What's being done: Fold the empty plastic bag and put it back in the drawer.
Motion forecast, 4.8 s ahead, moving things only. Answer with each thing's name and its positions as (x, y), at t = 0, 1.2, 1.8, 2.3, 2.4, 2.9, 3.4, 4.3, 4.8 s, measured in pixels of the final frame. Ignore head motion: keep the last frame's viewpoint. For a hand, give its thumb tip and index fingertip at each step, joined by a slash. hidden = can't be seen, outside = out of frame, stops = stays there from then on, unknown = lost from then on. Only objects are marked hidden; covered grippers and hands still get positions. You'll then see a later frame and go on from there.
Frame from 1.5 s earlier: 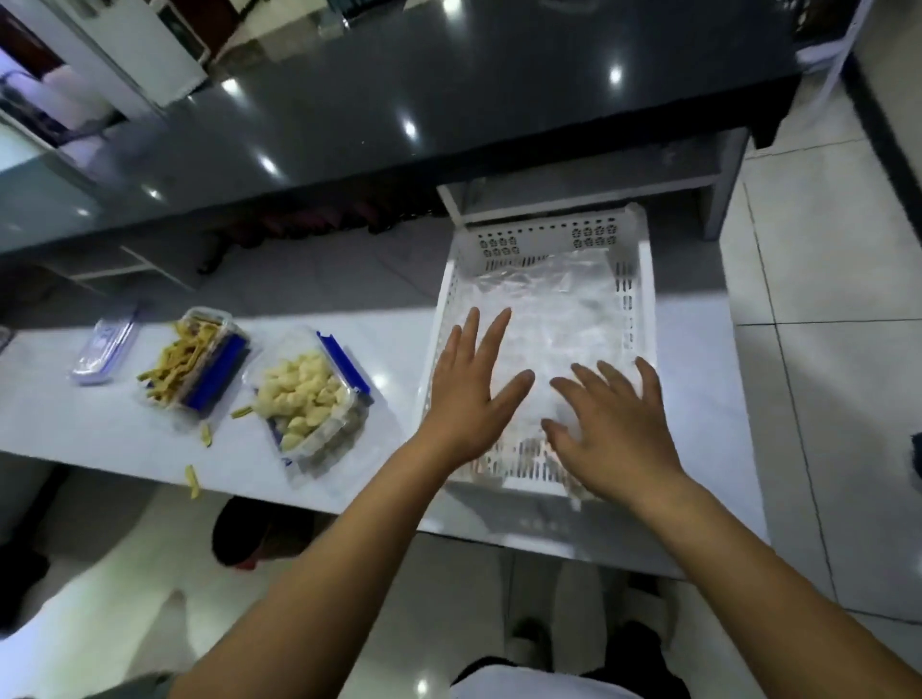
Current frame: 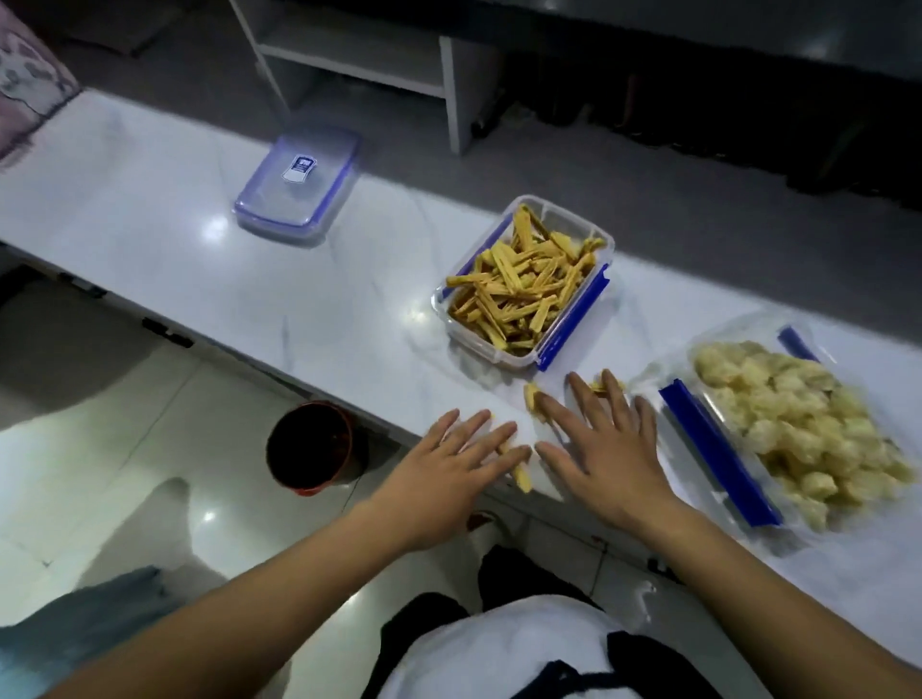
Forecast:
clear lid with blue rim and label: (297, 177) (297, 177) (297, 177) (297, 177) (297, 177) (297, 177) (297, 177) (344, 186) (473, 384)
yellow food stick: (520, 474) (408, 383) (462, 279) hidden hidden hidden hidden hidden hidden
yellow food stick: (533, 399) (486, 409) (477, 394) hidden hidden hidden hidden hidden hidden
yellow food stick: (596, 386) (596, 386) (596, 386) (596, 386) (596, 386) (515, 434) (572, 250) hidden hidden
left hand: (476, 491)/(521, 440) (399, 374)/(412, 370) (453, 286)/(467, 271) (422, 359)/(441, 335) (430, 373)/(440, 327) (420, 393)/(438, 337) (330, 236)/(298, 178) (351, 285)/(317, 157) (425, 502)/(454, 322)
right hand: (544, 440)/(541, 388) (474, 419)/(484, 400) (471, 398)/(476, 389) (528, 344)/(561, 318) (516, 399)/(565, 373) (502, 434)/(509, 431) (531, 234)/(547, 226) (375, 317)/(449, 269) (488, 459)/(574, 423)

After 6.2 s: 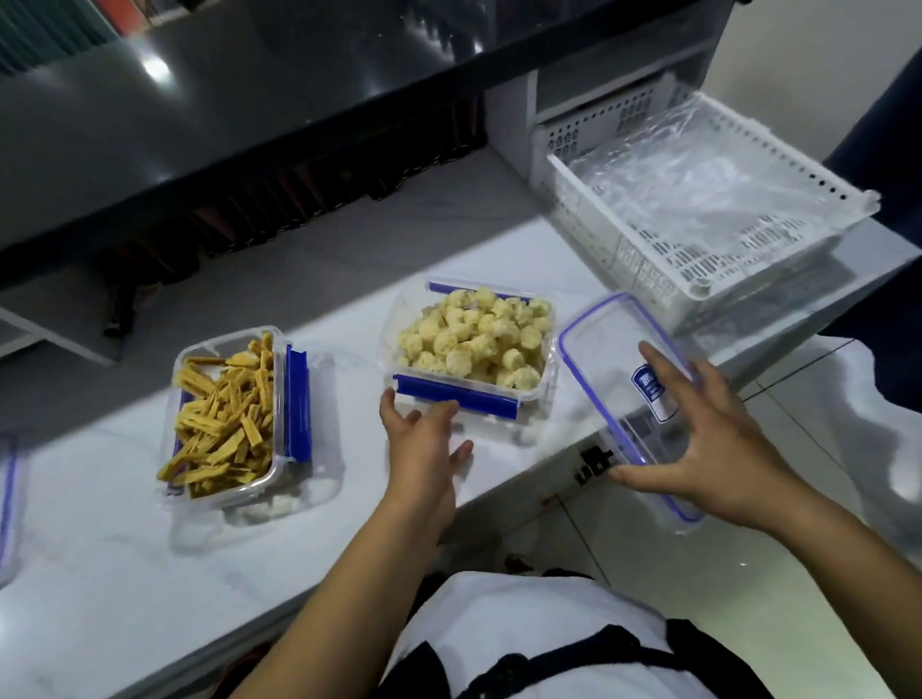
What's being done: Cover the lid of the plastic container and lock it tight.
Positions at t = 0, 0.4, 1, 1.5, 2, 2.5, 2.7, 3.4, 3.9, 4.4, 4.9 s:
clear container of pale round puffs: (473, 343) (470, 345) (452, 393) (457, 389) (461, 381) (455, 384) (457, 383) (449, 386) (437, 402) (438, 401) (449, 400)
clear lid with blue rim and label: (645, 399) (635, 397) (513, 398) (619, 411) (546, 405) (511, 401) (503, 390) (450, 376) (437, 394) (438, 392) (445, 392)
left hand: (459, 403)/(407, 379) (454, 415)/(408, 379) (440, 449)/(388, 412) (425, 443)/(374, 408) (448, 437)/(386, 399) (447, 435)/(386, 397) (447, 433)/(388, 395) (415, 428)/(386, 393) (396, 422)/(369, 387) (408, 424)/(371, 385) (407, 426)/(370, 387)
right hand: (611, 482)/(643, 342) (629, 489)/(619, 355) (527, 477)/(490, 360) (631, 507)/(590, 370) (549, 490)/(524, 363) (508, 476)/(500, 364) (498, 466)/(494, 349) (413, 403)/(436, 335) (427, 414)/(418, 359) (431, 410)/(418, 356) (506, 366)/(523, 323)

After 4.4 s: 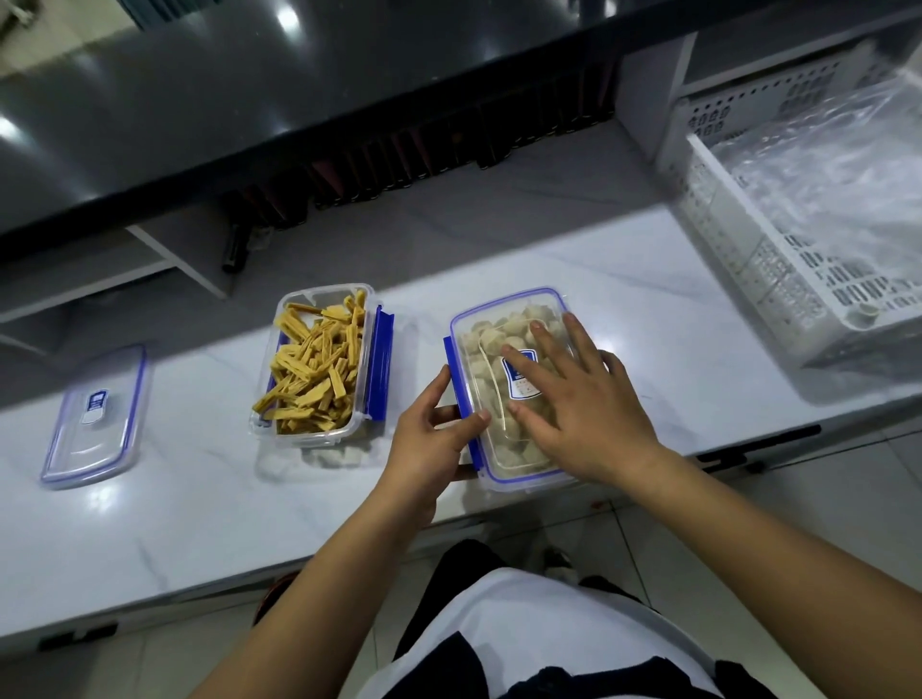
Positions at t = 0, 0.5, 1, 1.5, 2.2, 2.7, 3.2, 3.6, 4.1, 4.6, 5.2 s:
clear container of pale round puffs: (519, 389) (531, 390) (533, 390) (531, 389) (553, 315) (569, 311) stops
clear lid with blue rim and label: (521, 380) (528, 381) (529, 381) (528, 381) (548, 304) stops
clear lid with blue rim and label: (95, 414) (95, 414) (95, 414) (95, 414) (95, 414) (95, 414) (98, 409) (48, 415) (195, 507) (261, 490) (349, 508)
left hand: (487, 408)/(454, 361) (485, 409)/(453, 362) (484, 410)/(454, 361) (484, 408)/(452, 361) (507, 345)/(479, 297) (90, 433)/(65, 407) (141, 439)/(81, 403) (69, 484)/(21, 400) (183, 510)/(192, 422) (256, 504)/(264, 436) (264, 407)/(271, 368)
right hand: (513, 398)/(507, 339) (601, 367)/(626, 322) (587, 396)/(592, 391) (582, 383)/(585, 364) (607, 309)/(622, 273) (140, 476)/(157, 398) (178, 512)/(184, 460) (68, 489)/(116, 438) (209, 519)/(270, 445) (255, 569)/(308, 433) (325, 608)/(379, 460)

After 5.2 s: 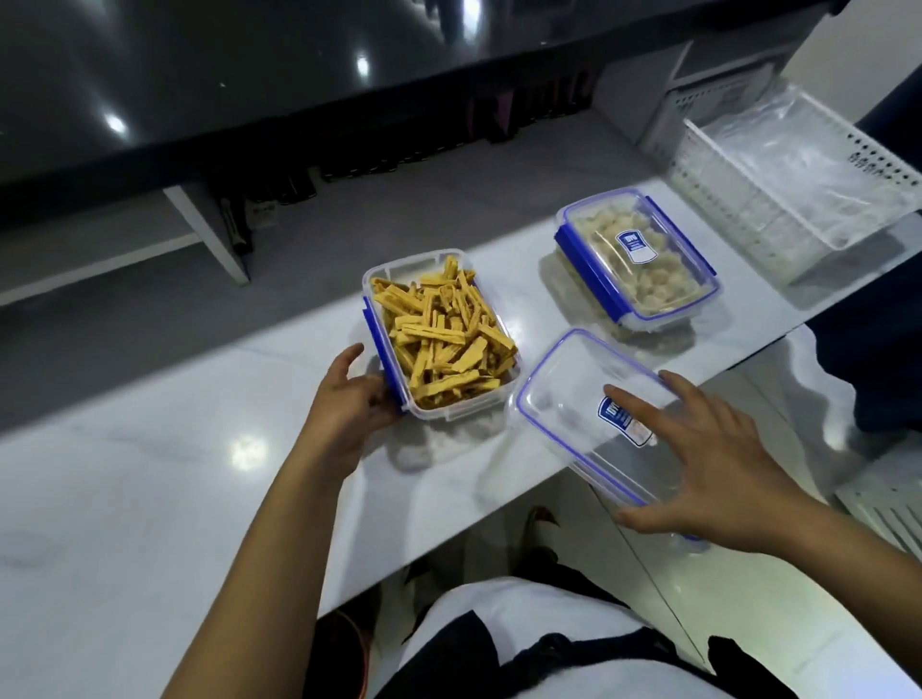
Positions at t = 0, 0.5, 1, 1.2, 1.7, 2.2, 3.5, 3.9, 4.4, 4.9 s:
clear container of yellow sticks: (441, 334) (478, 349) (469, 363) (465, 366) (463, 371) (462, 370) (445, 372) (448, 371) (477, 359) (442, 356)
clear lid with blue rim and label: (619, 425) (647, 411) (594, 403) (570, 393) (578, 367) (540, 410) (454, 363) (520, 359) (637, 340) (663, 378)
left hand: (389, 384)/(365, 347) (446, 391)/(421, 362) (460, 425)/(425, 388) (452, 425)/(421, 388) (433, 408)/(408, 382) (413, 361)/(389, 368) (400, 401)/(391, 370) (398, 389)/(387, 361) (412, 379)/(394, 355) (393, 320)/(357, 285)
right hand: (618, 521)/(613, 384) (652, 502)/(640, 371) (604, 489)/(584, 365) (584, 480)/(560, 355) (589, 455)/(569, 322) (542, 504)/(534, 378) (435, 436)/(446, 333) (496, 425)/(527, 322) (613, 367)/(640, 319) (630, 427)/(667, 362)

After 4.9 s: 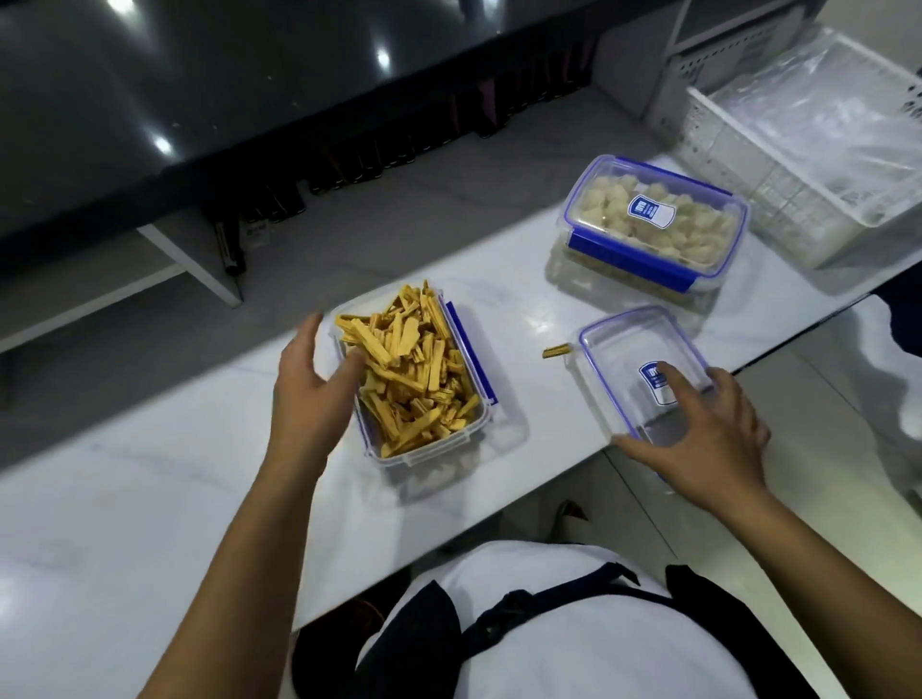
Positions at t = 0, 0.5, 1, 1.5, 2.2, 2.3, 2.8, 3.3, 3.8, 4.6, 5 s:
clear container of yellow sticks: (412, 372) (408, 365) (408, 365) (405, 376) (409, 387) (407, 383) (405, 397) (411, 391) (409, 389) (415, 380) (417, 379)
clear lid with blue rim and label: (651, 386) (662, 402) (625, 410) (403, 342) (394, 371) (390, 368) (396, 387) (406, 382) (405, 379) (409, 371) (410, 371)
yellow food stick: (556, 350) (577, 346) hidden hidden hidden hidden hidden hidden hidden hidden hidden
left hand: (352, 341)/(319, 308) (556, 342)/(555, 344) (456, 395)/(464, 367) (349, 440)/(329, 408) (362, 459)/(353, 419) (361, 460)/(352, 421) (349, 413)/(320, 377) (358, 409)/(341, 390) (359, 406)/(344, 392) (338, 356)/(340, 358) (336, 346)/(301, 343)
right hand: (614, 440)/(659, 367) (621, 462)/(674, 387) (584, 462)/(631, 387) (361, 394)/(414, 308) (349, 425)/(402, 341) (344, 421)/(396, 336) (375, 428)/(400, 356) (393, 369)/(383, 321) (434, 324)/(432, 295) (415, 297)/(408, 272) (414, 311)/(400, 279)

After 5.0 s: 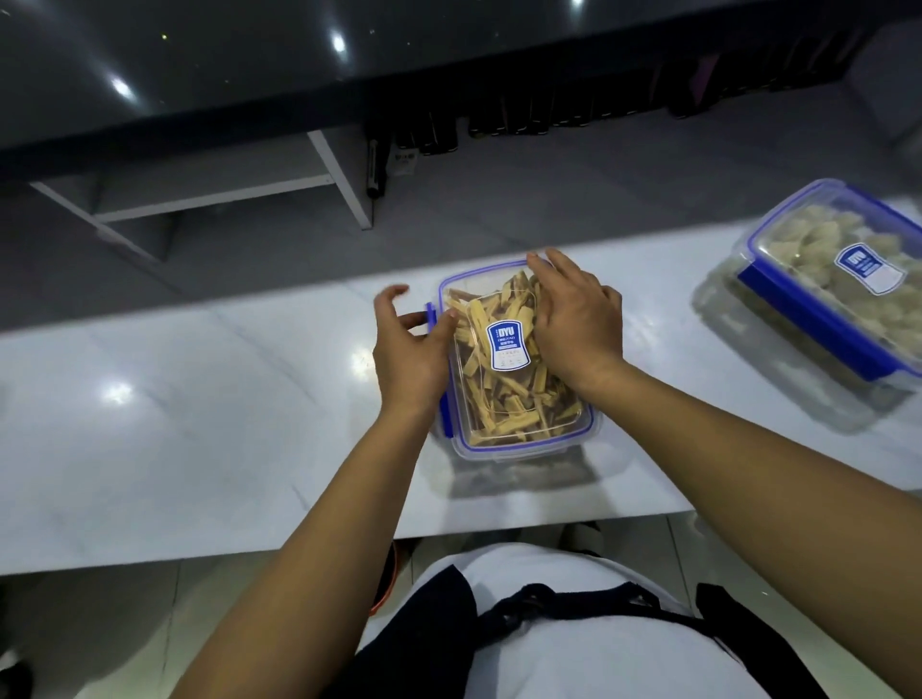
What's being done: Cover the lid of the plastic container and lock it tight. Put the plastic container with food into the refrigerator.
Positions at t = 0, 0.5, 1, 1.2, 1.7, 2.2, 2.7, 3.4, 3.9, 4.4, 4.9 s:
clear container of yellow sticks: (513, 362) (513, 362) (514, 361) (512, 361) (509, 370) (511, 369) (512, 369) (504, 408) (499, 423) (829, 563) outside
clear lid with blue rim and label: (511, 353) (512, 352) (512, 351) (511, 352) (509, 360) (509, 360) (510, 360) (504, 400) (500, 414) (842, 551) outside
left hand: (451, 305)/(418, 289) (460, 344)/(432, 321) (461, 344)/(433, 321) (460, 345)/(433, 319) (458, 353)/(433, 322) (457, 353)/(435, 320) (456, 362)/(434, 324) (439, 420)/(437, 384) (443, 445)/(442, 395) (712, 549)/(716, 455) outside
right hand: (538, 294)/(535, 255) (546, 283)/(543, 255) (563, 357)/(573, 340) (561, 354)/(566, 332) (561, 359)/(562, 339) (551, 320)/(552, 295) (552, 345)/(565, 318) (557, 418)/(564, 400) (535, 472)/(558, 436) outside/(915, 642) outside

